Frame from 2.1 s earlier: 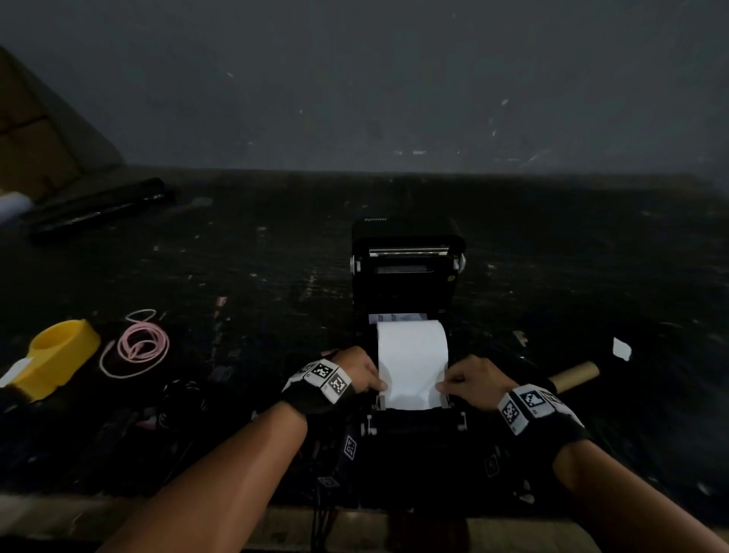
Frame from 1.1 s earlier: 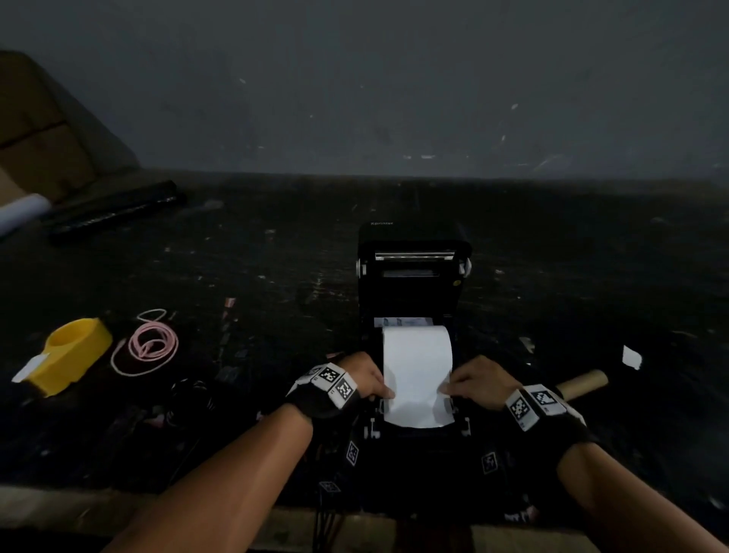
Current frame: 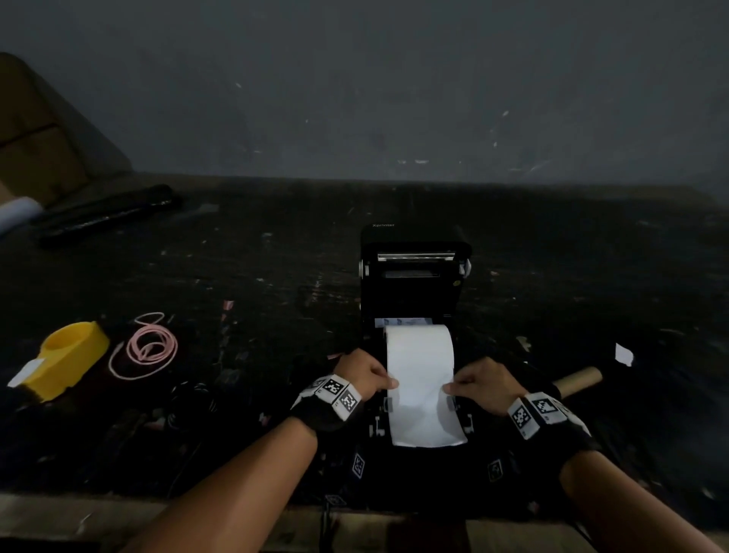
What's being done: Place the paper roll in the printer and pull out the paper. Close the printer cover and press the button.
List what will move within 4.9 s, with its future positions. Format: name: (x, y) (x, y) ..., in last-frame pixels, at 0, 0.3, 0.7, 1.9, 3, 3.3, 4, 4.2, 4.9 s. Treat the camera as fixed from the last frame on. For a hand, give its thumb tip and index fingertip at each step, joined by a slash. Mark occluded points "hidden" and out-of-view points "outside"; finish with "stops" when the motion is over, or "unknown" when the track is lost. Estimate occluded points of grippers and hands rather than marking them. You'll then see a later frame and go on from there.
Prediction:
white label paper roll: (420, 380) (420, 383) (422, 388) (454, 439) (445, 507) stops
black printer cover: (415, 268) (415, 268) (415, 268) (415, 268) (414, 274) (415, 268) (421, 304) (423, 325) (423, 360)
left hand: (398, 381)/(389, 380) (396, 388)/(388, 385) (394, 391)/(386, 379) (416, 483)/(418, 476) (387, 231)/(359, 214) (395, 224)/(377, 226) (403, 309)/(379, 274) (413, 350)/(380, 306) (431, 400)/(377, 344)
right hand: (442, 385)/(448, 388) (445, 390)/(449, 391) (437, 448)/(432, 418) (470, 486)/(464, 490) (458, 242)/(471, 221) (449, 233)/(465, 221) (464, 303)/(473, 270) (467, 345)/(479, 303) (455, 392)/(474, 350)

